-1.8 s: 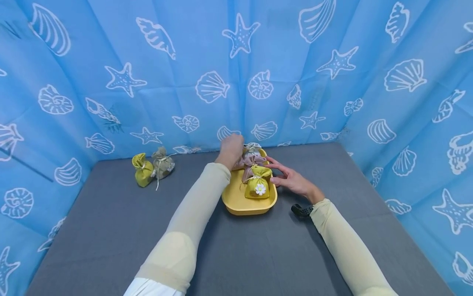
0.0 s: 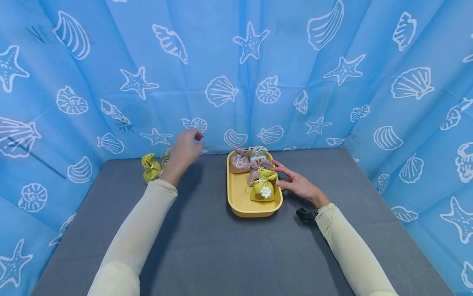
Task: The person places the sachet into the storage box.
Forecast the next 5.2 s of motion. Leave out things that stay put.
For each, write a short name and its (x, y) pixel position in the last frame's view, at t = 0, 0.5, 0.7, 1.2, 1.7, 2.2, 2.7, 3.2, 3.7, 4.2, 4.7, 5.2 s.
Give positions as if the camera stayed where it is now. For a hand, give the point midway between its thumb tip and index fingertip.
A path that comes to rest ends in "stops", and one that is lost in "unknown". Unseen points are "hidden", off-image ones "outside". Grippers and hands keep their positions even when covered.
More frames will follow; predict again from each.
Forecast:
gray-green sachet with white flower: (166, 160) (171, 163) (172, 164) (176, 167) (177, 165) (181, 156) (201, 147) (224, 142) (243, 155) (243, 167) (241, 173) (241, 175)
left hand: (207, 140) (186, 143) (181, 147) (180, 155) (179, 151) (183, 140) (205, 132) (228, 126) (249, 140) (252, 155) (251, 160) (250, 161)

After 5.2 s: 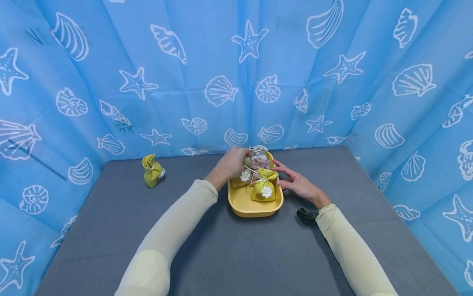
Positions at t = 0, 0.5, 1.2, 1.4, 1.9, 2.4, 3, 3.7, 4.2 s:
yellow sachet with white flower: (153, 172) (153, 172) (153, 172) (153, 172) (153, 172) (154, 172) (158, 172) (165, 164) (187, 163)
left hand: (251, 160) (244, 151) (196, 143) (183, 145) (158, 150) (157, 160) (158, 163) (164, 151) (186, 148)

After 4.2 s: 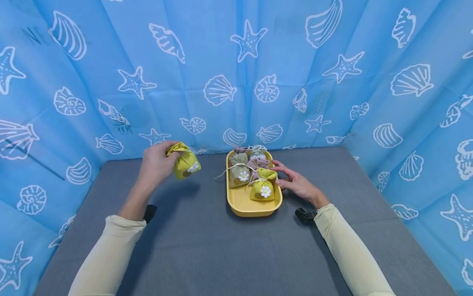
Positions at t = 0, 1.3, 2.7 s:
yellow sachet with white flower: (186, 162) (240, 178) (242, 187)
left hand: (185, 147) (248, 165) (252, 177)

